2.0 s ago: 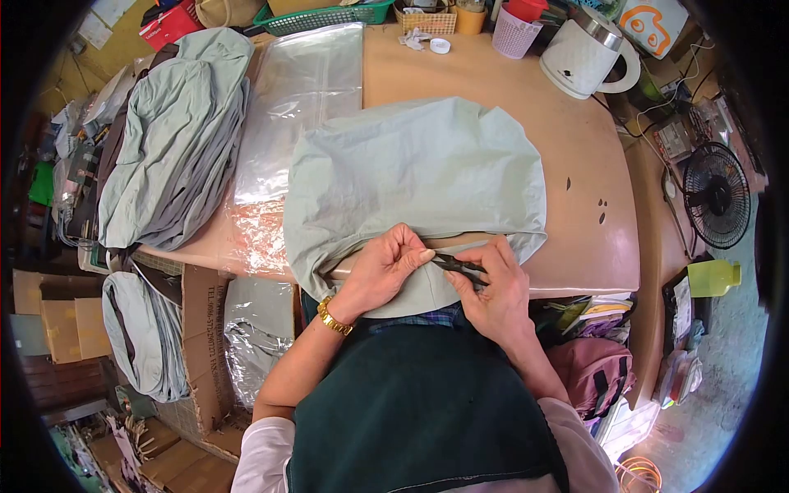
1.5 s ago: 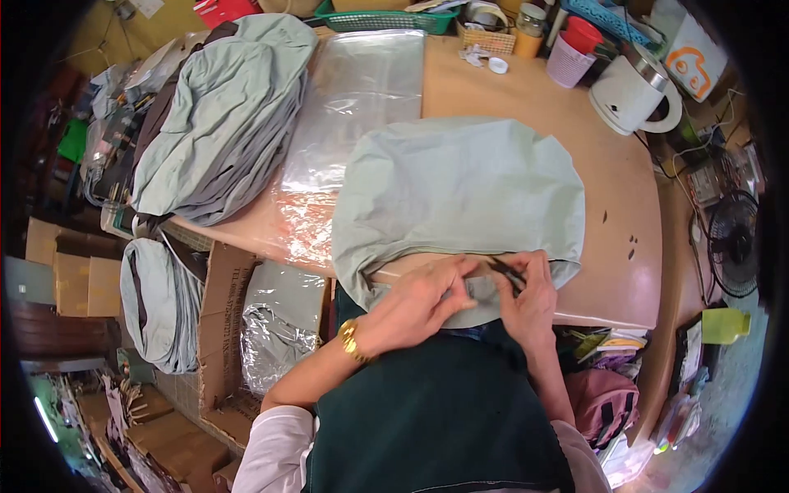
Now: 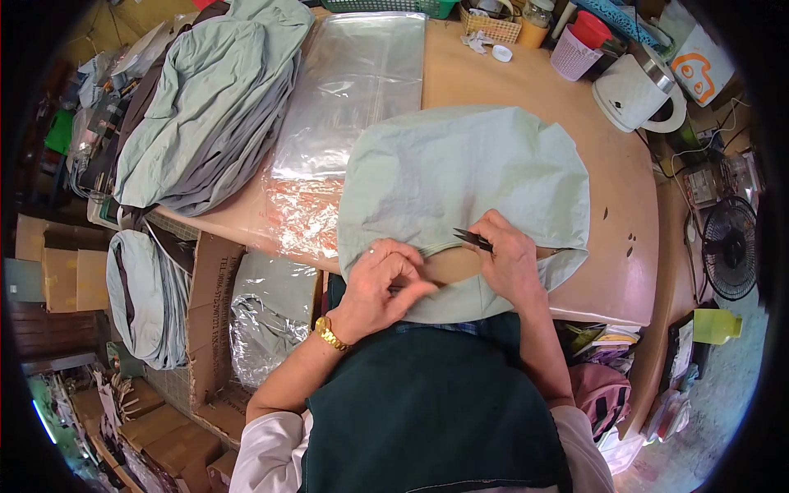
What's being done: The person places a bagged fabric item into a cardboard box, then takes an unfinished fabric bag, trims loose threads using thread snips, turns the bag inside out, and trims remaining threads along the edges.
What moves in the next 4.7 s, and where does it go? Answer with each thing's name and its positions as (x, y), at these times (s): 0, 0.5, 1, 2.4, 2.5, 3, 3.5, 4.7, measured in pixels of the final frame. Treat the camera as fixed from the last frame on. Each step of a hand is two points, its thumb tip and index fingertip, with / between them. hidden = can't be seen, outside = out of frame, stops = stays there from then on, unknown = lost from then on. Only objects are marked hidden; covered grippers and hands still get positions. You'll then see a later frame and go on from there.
pale green fabric shoulder bag: (464, 187) (470, 184) (468, 182) (476, 189) (480, 183) (475, 180) (474, 181) (473, 190)
black thread snips: (475, 240) (447, 252) (506, 220) (488, 233) (483, 227) (482, 228) (480, 225) (477, 253)
left hand: (425, 276)/(418, 270) (416, 243)/(421, 220) (417, 240)/(421, 225) (443, 271)/(451, 247) (447, 262)/(454, 243) (432, 241)/(423, 242) (439, 252)/(434, 231) (382, 242)/(384, 252)
right hand: (475, 243)/(477, 234) (460, 250)/(448, 239) (477, 223)/(479, 223) (480, 240)/(483, 232) (475, 231)/(482, 227) (473, 231)/(480, 225) (472, 231)/(481, 226) (465, 255)/(483, 243)

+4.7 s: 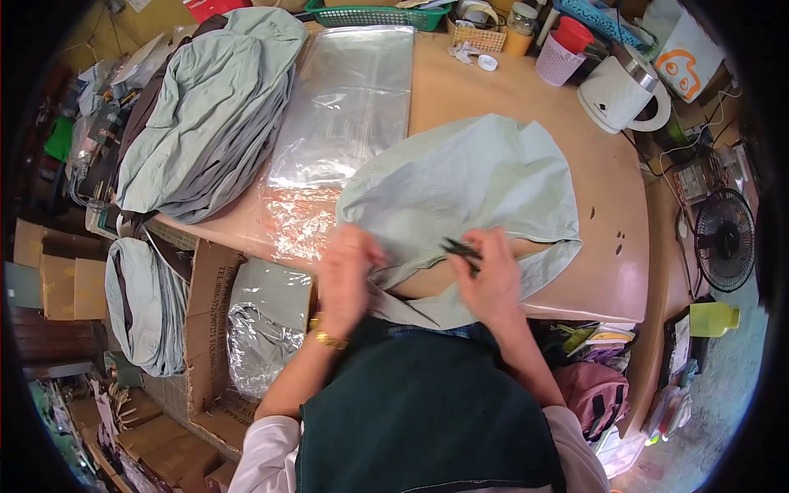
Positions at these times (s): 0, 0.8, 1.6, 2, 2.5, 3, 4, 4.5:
pale green fabric shoulder bag: (456, 192) (453, 188) (435, 192) (442, 196) (456, 164) (442, 192) (432, 231) outside
black thread snips: (462, 251) (530, 232) (550, 258) (573, 263) (562, 260) (573, 258) (515, 117) (515, 117)
left hand: (371, 243)/(373, 253) (399, 300)/(402, 282) (375, 259)/(372, 249) (341, 213)/(336, 204) (464, 293)/(469, 266) (359, 259)/(363, 254) (338, 181)/(332, 177) (160, 83)/(184, 63)
right hand: (452, 255)/(469, 243) (510, 225)/(521, 220) (540, 253)/(546, 240) (554, 256)/(549, 265) (541, 257)/(540, 252) (557, 254)/(554, 245) (532, 210)/(535, 201) (728, 190)/(712, 174)

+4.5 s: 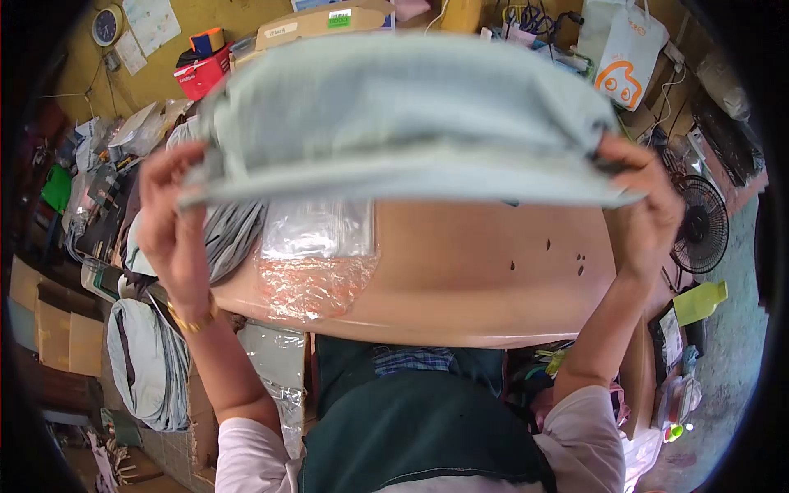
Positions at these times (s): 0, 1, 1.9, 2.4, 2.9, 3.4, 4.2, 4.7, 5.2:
pale green fabric shoulder bag: (407, 117) (420, 265) (430, 272) (428, 277) (430, 271) (437, 270) (397, 291) (368, 300) (353, 293)
left hand: (199, 188)/(211, 174) (319, 254)/(323, 265) (349, 276)/(342, 261) (346, 273)/(321, 264) (378, 305)/(373, 309) (338, 293)/(332, 299) (296, 269)/(301, 280) (299, 276)/(278, 265) (442, 279)/(435, 274)
right hand: (625, 187)/(609, 180) (524, 235)/(520, 236) (375, 268)/(384, 265) (367, 265)/(373, 263) (388, 256)/(394, 250) (391, 234)/(396, 240) (492, 253)/(491, 254) (494, 247)/(489, 256) (447, 316)/(453, 303)

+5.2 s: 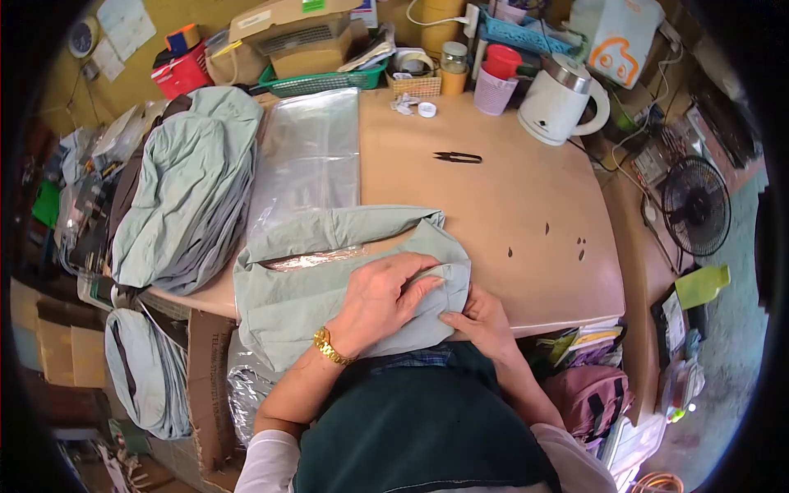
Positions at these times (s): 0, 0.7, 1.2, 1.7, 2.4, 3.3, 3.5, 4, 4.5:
pale green fabric shoulder bag: (339, 293) (386, 286) (421, 279) (427, 263) (415, 261) (414, 256) stops
left hand: (434, 275)/(426, 270) (459, 281)/(445, 280) (436, 315)/(428, 287) (317, 263)/(309, 260) (344, 283)/(318, 245) (317, 324)/(328, 295) (402, 278)/(385, 226) (360, 322)/(356, 271) (320, 307)/(316, 301)
right hand: (441, 312)/(447, 297) (474, 266)/(481, 265) (480, 287)/(493, 272) (515, 257)/(524, 253) (498, 270)/(514, 233) (531, 282)/(526, 272) (467, 254)/(475, 221) (455, 266)/(466, 226) (521, 300)/(525, 287)

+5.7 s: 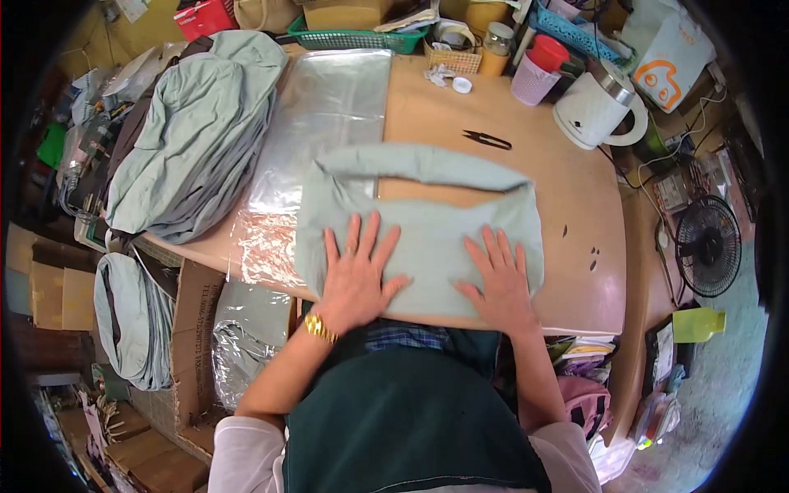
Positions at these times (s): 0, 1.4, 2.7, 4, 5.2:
pale green fabric shoulder bag: (422, 249) (426, 271) (393, 276) (380, 266) (424, 261)
left hand: (404, 276)/(391, 223) (435, 294)/(427, 240) (299, 294)/(306, 307) (352, 320)/(348, 310) unknown
right hand: (462, 285)/(471, 241) (449, 114)/(450, 115) (407, 272)/(409, 230) (380, 258)/(390, 236) (494, 230)/(503, 209)

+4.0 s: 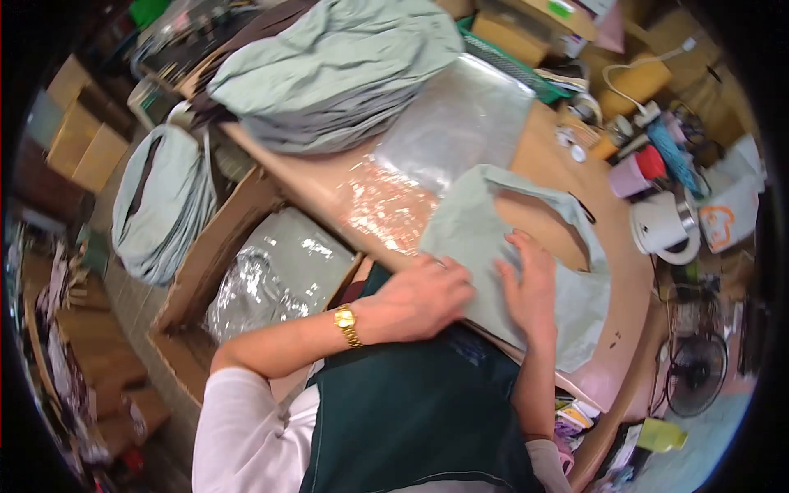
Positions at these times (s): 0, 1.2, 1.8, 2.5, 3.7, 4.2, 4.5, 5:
pale green fabric shoulder bag: (505, 269) (519, 281) (526, 288) (510, 281) (500, 277) (500, 279) (502, 276) (539, 286)
left hand: (468, 304)/(467, 294) outside/(686, 442) (489, 174)/(498, 164) (477, 208)/(488, 183) (553, 347)/(575, 315) (550, 355)/(574, 323) (584, 315)/(586, 291) (599, 233)/(581, 252)
right hand: (501, 262)/(512, 249) (577, 281)/(588, 268) (595, 271)/(602, 265) (521, 177)/(512, 171) (586, 231)/(592, 239) (612, 236)/(612, 258) (602, 247)/(592, 252) (612, 258)/(592, 238)

